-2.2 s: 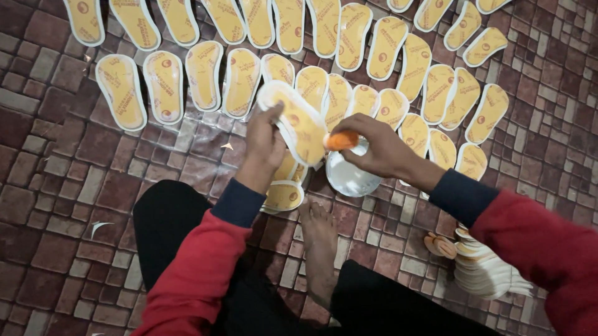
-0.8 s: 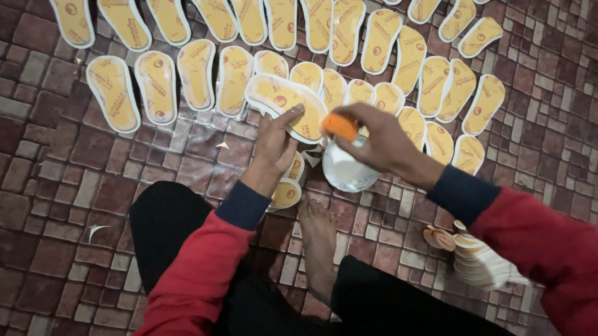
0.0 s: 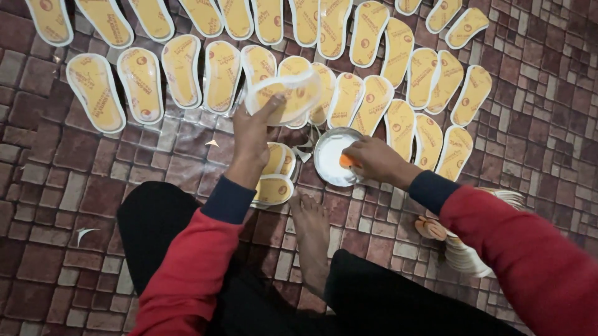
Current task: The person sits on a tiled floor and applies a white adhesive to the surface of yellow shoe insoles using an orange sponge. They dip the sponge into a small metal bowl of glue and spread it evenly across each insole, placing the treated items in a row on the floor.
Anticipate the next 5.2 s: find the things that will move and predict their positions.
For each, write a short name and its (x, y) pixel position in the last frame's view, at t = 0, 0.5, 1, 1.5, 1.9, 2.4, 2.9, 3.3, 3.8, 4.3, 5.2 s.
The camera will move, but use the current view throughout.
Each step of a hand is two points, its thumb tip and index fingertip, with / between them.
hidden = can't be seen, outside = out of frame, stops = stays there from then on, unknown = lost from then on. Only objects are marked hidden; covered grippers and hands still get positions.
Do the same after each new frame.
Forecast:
orange sponge: (348, 161) (381, 154) (360, 101) (335, 90) (336, 89) (333, 112) (331, 141) (301, 98) (112, 50) (23, 61) (225, 42)
yellow insole with white rim: (283, 99) (287, 115) (309, 127) (313, 129) (312, 127) (299, 117) (292, 114) (277, 109) (101, 66) (40, 86) (24, 95)
left hand: (281, 97)/(266, 91) (285, 107)/(274, 98) (310, 122)/(302, 101) (314, 124)/(306, 99) (313, 122)/(307, 98) (293, 105)/(290, 88) (283, 101)/(278, 86) (272, 98)/(264, 86) (89, 83)/(62, 59) (15, 91)/(6, 75) (268, 147)/(247, 136)
right hand: (353, 168)/(344, 155) (384, 164)/(375, 147) (358, 117)/(352, 89) (341, 100)/(323, 79) (339, 101)/(324, 80) (338, 123)/(325, 102) (335, 150)/(318, 135) (300, 96)/(290, 85) (101, 46)/(102, 29) (16, 71)/(23, 57) (213, 43)/(218, 28)

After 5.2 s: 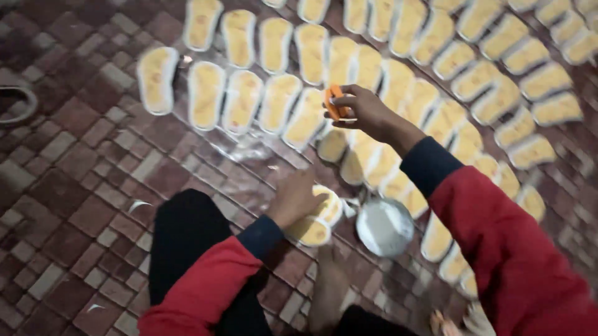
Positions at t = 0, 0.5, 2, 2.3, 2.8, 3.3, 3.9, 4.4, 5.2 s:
orange sponge: (336, 103) (406, 219) (390, 223) (403, 193) (409, 181) (387, 173) (385, 199) (395, 173) (392, 179)
yellow insole with white rim: (318, 202) (337, 198) (368, 170) (369, 172) (351, 175) (357, 194) (337, 164) (349, 165) (335, 152)
yellow insole with copper reverse side: (306, 231) (313, 235) (290, 258) stops
left hand: (328, 196)/(312, 177) (356, 209)/(337, 171) (362, 192)/(363, 162) (363, 194)/(365, 164) (354, 176)/(343, 151) (363, 189)/(358, 165) (330, 151)/(330, 142) (361, 179)/(355, 166) (354, 175)/(341, 155)
right hand: (329, 102)/(334, 89) (401, 229)/(405, 208) (389, 231)/(385, 211) (396, 203)/(401, 181) (404, 191)/(409, 166) (387, 182)/(382, 163) (380, 207)/(380, 187) (392, 184)/(389, 158) (392, 181)/(389, 164)

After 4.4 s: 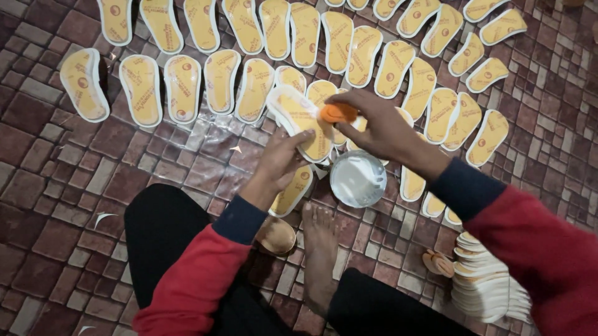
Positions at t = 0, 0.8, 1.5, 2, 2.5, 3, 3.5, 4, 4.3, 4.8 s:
orange sponge: (337, 113) (339, 122) (325, 107) (335, 144) (301, 114) (152, 40) outside outside (220, 38) (353, 147)
yellow insole with white rim: (300, 122) (282, 112) (309, 139) (300, 133) (282, 112) (143, 47) (76, 11) (67, 23) stops
yellow insole with white rim: (292, 190) (292, 190) (292, 190) (292, 190) (292, 190) (292, 190) (292, 190) (292, 190) (292, 190) (296, 177)
left hand: (312, 132)/(307, 122) (304, 129)/(290, 114) (309, 133)/(299, 116) (296, 120)/(291, 112) (276, 113)/(268, 104) (138, 57)/(113, 36) (61, 6)/outside (91, 0)/outside (252, 116)/(247, 115) (304, 190)/(294, 173)
right hand: (338, 125)/(328, 99) (338, 123)/(335, 108) (332, 115)/(316, 101) (340, 152)/(323, 137) (301, 118)/(292, 103) (147, 41)/(144, 29) outside outside (213, 42)/(211, 28) (347, 158)/(348, 139)

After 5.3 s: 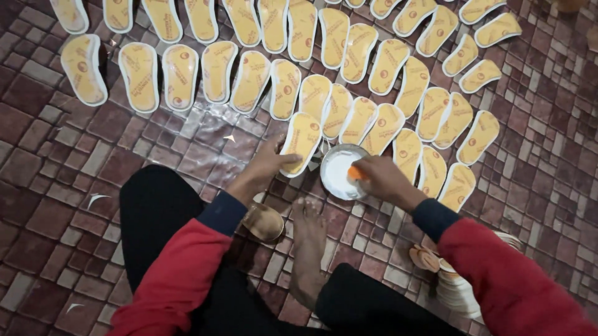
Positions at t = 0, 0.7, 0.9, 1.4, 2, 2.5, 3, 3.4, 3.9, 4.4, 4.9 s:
orange sponge: (356, 173) (340, 118) (330, 138) (325, 135) (325, 126) (321, 109) (324, 141) (326, 129) (352, 173) (371, 137) (326, 133)
yellow insole with white rim: (300, 144) (311, 134) (307, 131) (301, 125) (288, 133) (299, 144) (283, 129) (280, 117) (291, 120) (302, 127) (298, 125)
left hand: (301, 158)/(297, 137) (308, 146)/(308, 130) (302, 142)/(303, 128) (297, 138)/(297, 123) (289, 123)/(281, 114) (300, 132)/(292, 121) (270, 116)/(268, 105) (293, 132)/(285, 121) (302, 130)/(294, 124) (307, 142)/(305, 130) (302, 142)/(302, 128)
right hand: (359, 183)/(351, 167) (335, 129)/(337, 105) (327, 149)/(325, 127) (323, 148)/(318, 123) (320, 137)/(319, 111) (320, 120)/(313, 97) (322, 151)/(318, 130) (322, 138)/(318, 116) (354, 182)/(348, 171) (366, 148)/(369, 128) (327, 142)/(316, 125)

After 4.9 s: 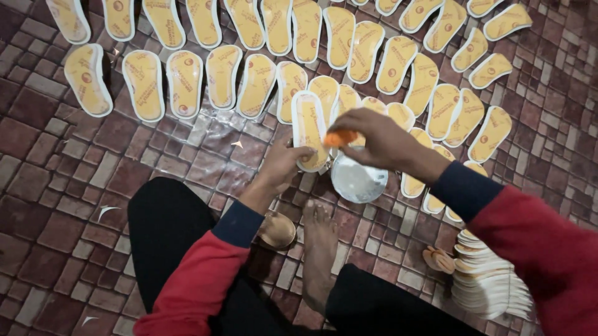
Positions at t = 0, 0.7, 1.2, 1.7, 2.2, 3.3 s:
orange sponge: (340, 138) (343, 149) (346, 135) (332, 114) (327, 116) (326, 137)
yellow insole with white rim: (309, 131) (303, 122) (299, 119) (301, 144) (314, 151) (297, 137)
left hand: (315, 149)/(314, 133) (311, 136)/(304, 125) (310, 144)/(296, 122) (303, 137)/(294, 121) (315, 138)/(308, 124) (288, 118)/(283, 112)
right hand: (341, 148)/(329, 131) (345, 158)/(333, 141) (346, 147)/(340, 123) (330, 128)/(325, 102) (332, 126)/(317, 107) (332, 141)/(319, 126)

